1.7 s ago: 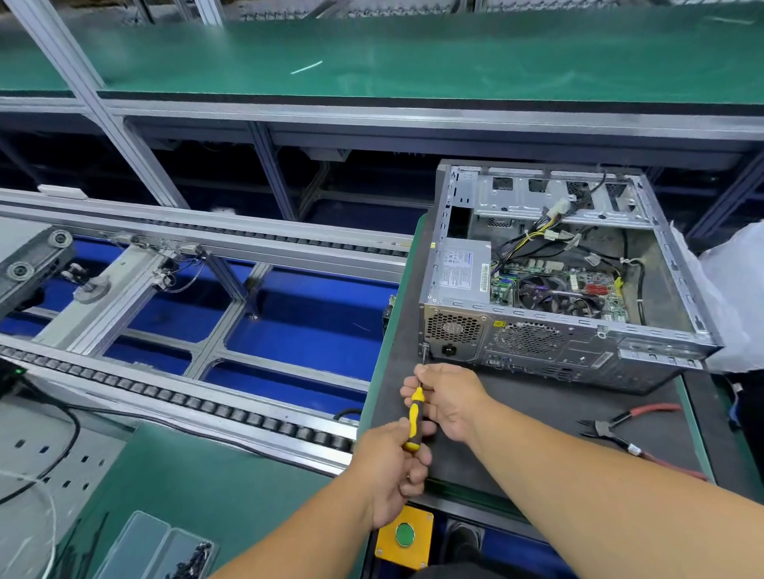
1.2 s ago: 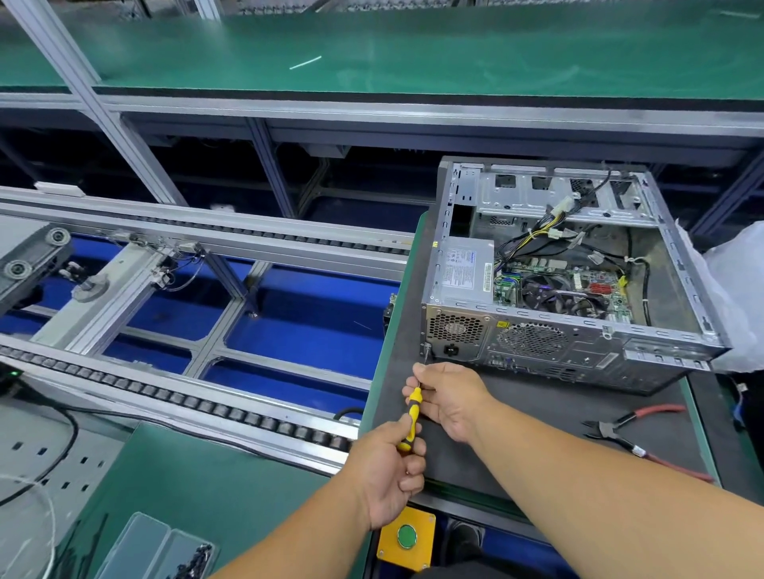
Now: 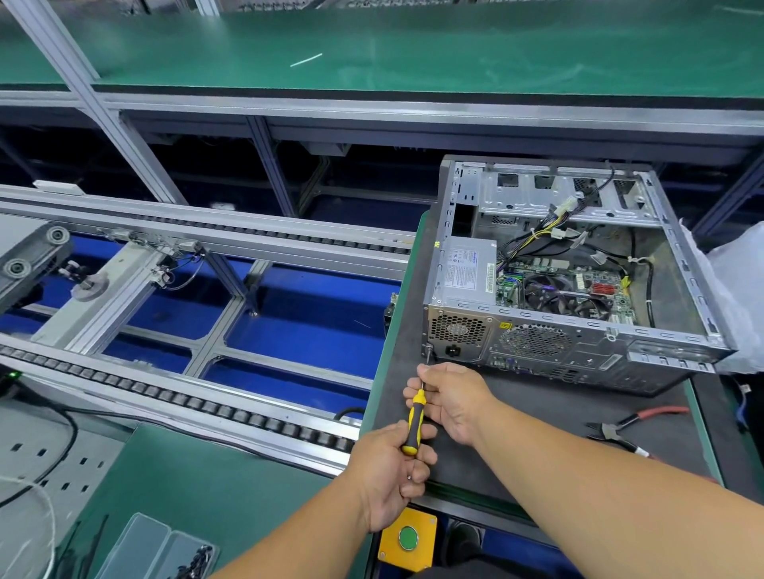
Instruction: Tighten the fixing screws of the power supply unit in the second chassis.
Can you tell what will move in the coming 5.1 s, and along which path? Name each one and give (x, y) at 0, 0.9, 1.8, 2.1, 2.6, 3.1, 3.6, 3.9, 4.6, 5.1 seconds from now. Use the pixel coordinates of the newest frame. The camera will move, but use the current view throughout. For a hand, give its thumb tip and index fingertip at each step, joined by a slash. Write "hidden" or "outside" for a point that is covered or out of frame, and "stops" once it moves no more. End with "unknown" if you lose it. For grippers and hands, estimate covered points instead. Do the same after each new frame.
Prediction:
left hand: (403, 427)/(432, 438) (419, 430)/(427, 438) (434, 438)/(409, 443) (427, 434)/(413, 442) (439, 427)/(421, 438) (436, 429)/(427, 440) (439, 431)/(427, 440) (425, 425)/(436, 440) (437, 429)/(418, 434) (427, 425)/(417, 437)
right hand: (416, 373)/(419, 375) (424, 373)/(412, 378) (416, 371)/(415, 378) (419, 367)/(412, 376) (426, 365)/(414, 374) (426, 363)/(413, 375) (429, 361)/(415, 371) stops

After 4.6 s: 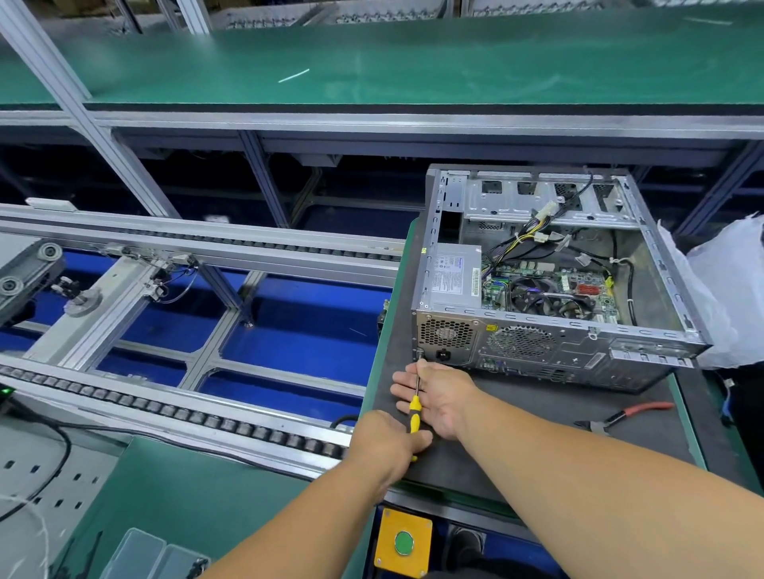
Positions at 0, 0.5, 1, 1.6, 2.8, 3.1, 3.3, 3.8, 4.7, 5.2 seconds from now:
yellow and black screwdriver: (415, 414) (412, 413) (415, 411) (412, 413) (413, 413) (413, 414) (413, 414) (459, 419) (470, 392) (524, 444)
left hand: (429, 432)/(410, 438) (418, 428)/(410, 441) (422, 427)/(412, 438) (427, 431)/(406, 433) (433, 431)/(411, 439) (407, 425)/(426, 443) (419, 430)/(413, 444) (349, 371)/(384, 375) (422, 361)/(442, 357) (455, 370)/(467, 383)
right hand: (420, 362)/(406, 372) (420, 362)/(406, 371) (421, 362)/(407, 371) (421, 361)/(407, 369) (409, 369)/(403, 380) (411, 370)/(401, 377) (413, 369)/(399, 378) (422, 385)/(424, 410) (465, 387)/(465, 409) (490, 413)/(480, 424)

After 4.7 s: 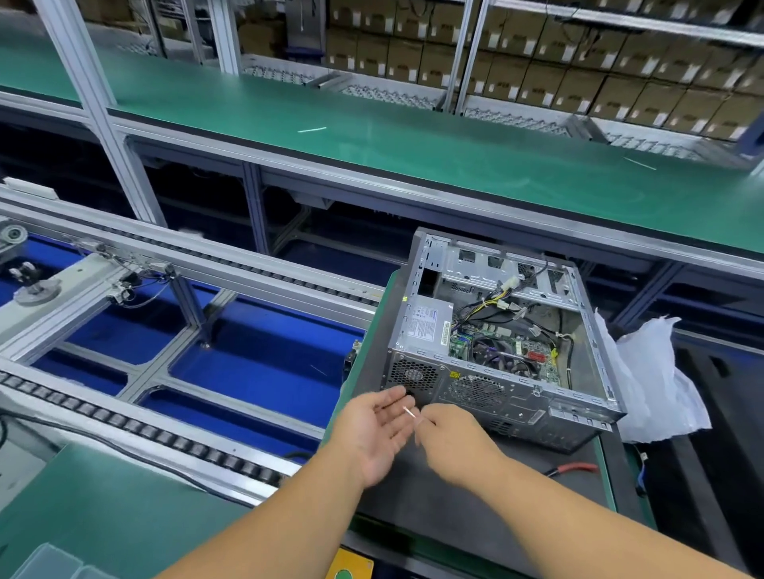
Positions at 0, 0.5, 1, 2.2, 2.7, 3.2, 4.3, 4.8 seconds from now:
yellow and black screwdriver: (430, 430) (470, 484) (457, 492) (422, 466) stops
left hand: (390, 396)/(408, 396) (418, 410)/(427, 423) (422, 416)/(427, 428) (423, 470)/(421, 505) (432, 487)/(411, 489) (414, 484)/(423, 498) (430, 494)/(412, 496) (438, 479)/(423, 489)
right hand: (425, 424)/(423, 445) (444, 452)/(434, 461) (433, 463)/(428, 464) (422, 440)/(418, 439) (415, 433)/(428, 447) (432, 439)/(424, 442) (420, 436)/(422, 438) (421, 431)/(419, 437)

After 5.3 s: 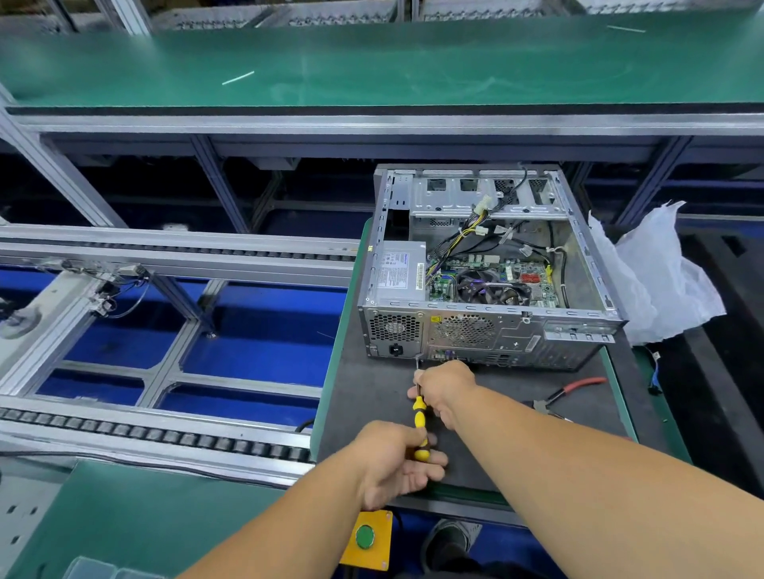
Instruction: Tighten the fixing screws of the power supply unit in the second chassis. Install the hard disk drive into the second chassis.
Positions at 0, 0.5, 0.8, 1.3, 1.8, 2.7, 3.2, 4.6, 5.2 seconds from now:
yellow and black screwdriver: (420, 413) (418, 413) (415, 413) (418, 412) (419, 412) (541, 403) (744, 353) (571, 229) (494, 200)
hard disk drive: hidden hidden hidden hidden hidden outside outside (614, 231) (540, 263)
left hand: (425, 433)/(432, 444) (431, 435)/(432, 444) (427, 421)/(428, 438) (422, 431)/(431, 442) (423, 425)/(422, 438) (530, 417)/(517, 414) (723, 373)/(736, 368) (605, 223)/(600, 235) (535, 202)/(526, 232)
right hand: (420, 379)/(419, 384) (420, 376)/(417, 383) (420, 375)/(418, 382) (421, 376)/(420, 385) (424, 375)/(417, 381) (604, 409)/(595, 400) outside (674, 191)/(662, 191) (587, 237)/(572, 244)

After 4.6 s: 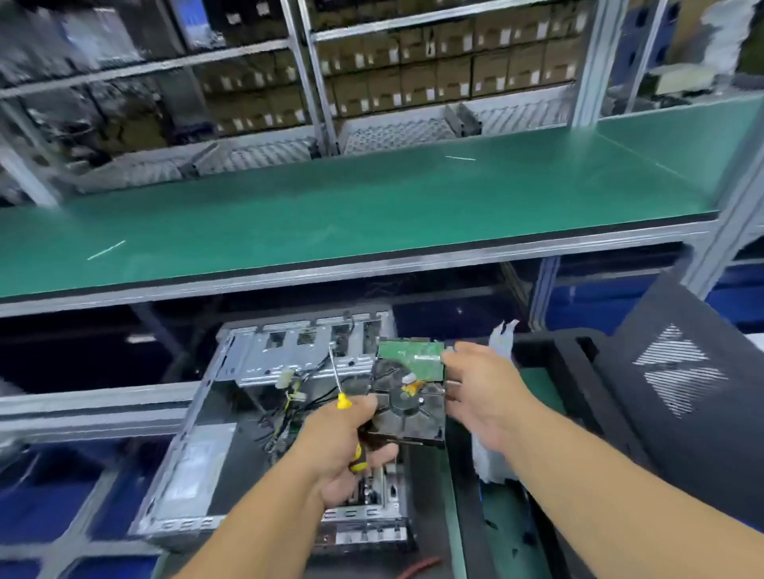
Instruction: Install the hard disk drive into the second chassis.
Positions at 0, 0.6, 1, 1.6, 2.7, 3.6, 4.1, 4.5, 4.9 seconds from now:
yellow and black screwdriver: (346, 409) (266, 389) (269, 417) (299, 404) (312, 365) (333, 333) (319, 338) (234, 341) (267, 407)
hard disk drive: (408, 392) (335, 440) (343, 413) (351, 404) (364, 404) (358, 404) (355, 404) (358, 403) (362, 404)
black and yellow cable bundle with white connectors: (290, 392) (290, 392) (290, 392) (290, 392) (296, 351) (287, 360) (287, 401) (262, 422) (245, 393)
left hand: (376, 400)/(384, 406) (303, 389)/(309, 415) (294, 401)/(313, 414) (315, 401)/(316, 388) (298, 380)/(312, 368) (316, 355)/(320, 355) (317, 349)/(315, 354) (239, 342)/(242, 337) (273, 405)/(279, 411)
right hand: (437, 357)/(436, 352) (356, 420)/(351, 424) (312, 453)/(320, 448) (329, 422)/(332, 426) (351, 410)/(360, 419) (349, 411)/(358, 420) (345, 415)/(353, 421) (346, 419)/(349, 418) (346, 421)/(355, 420)

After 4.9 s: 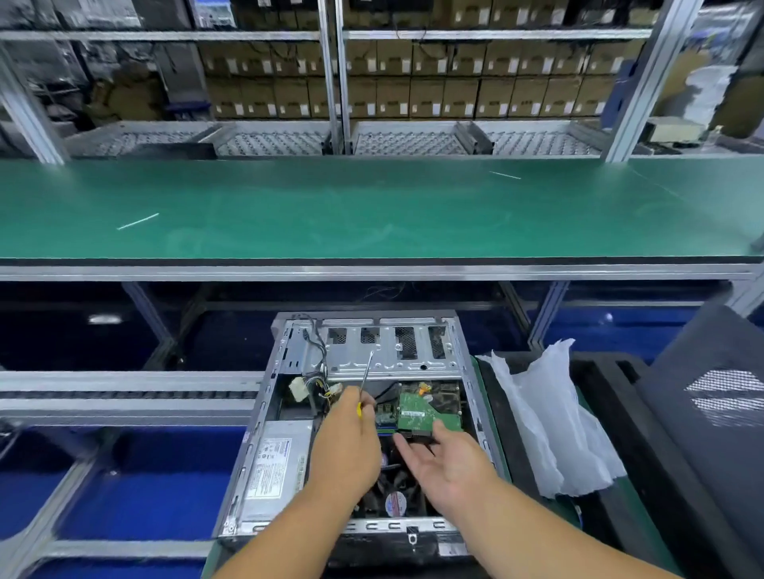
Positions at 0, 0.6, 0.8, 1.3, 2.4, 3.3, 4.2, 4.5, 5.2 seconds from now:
yellow and black screwdriver: (359, 406) (369, 407) (373, 405) (376, 405) (373, 407) (374, 409) (652, 464) (758, 516) (759, 578)
hard disk drive: (429, 409) (435, 408) (432, 405) (428, 380) (425, 376) (425, 373) hidden hidden hidden
left hand: (365, 404)/(374, 411) (368, 420)/(376, 429) (369, 420)/(377, 429) (371, 420)/(379, 427) (367, 422)/(376, 430) (370, 423)/(376, 433) (616, 443)/(650, 452) (626, 535)/(627, 536) (592, 567)/(590, 570)
right hand: (427, 426)/(427, 425) (436, 424)/(431, 425) (433, 422)/(434, 425) (420, 398)/(425, 400) (415, 391)/(417, 392) (412, 392)/(416, 388) (683, 484)/(688, 466) outside (760, 569)/outside

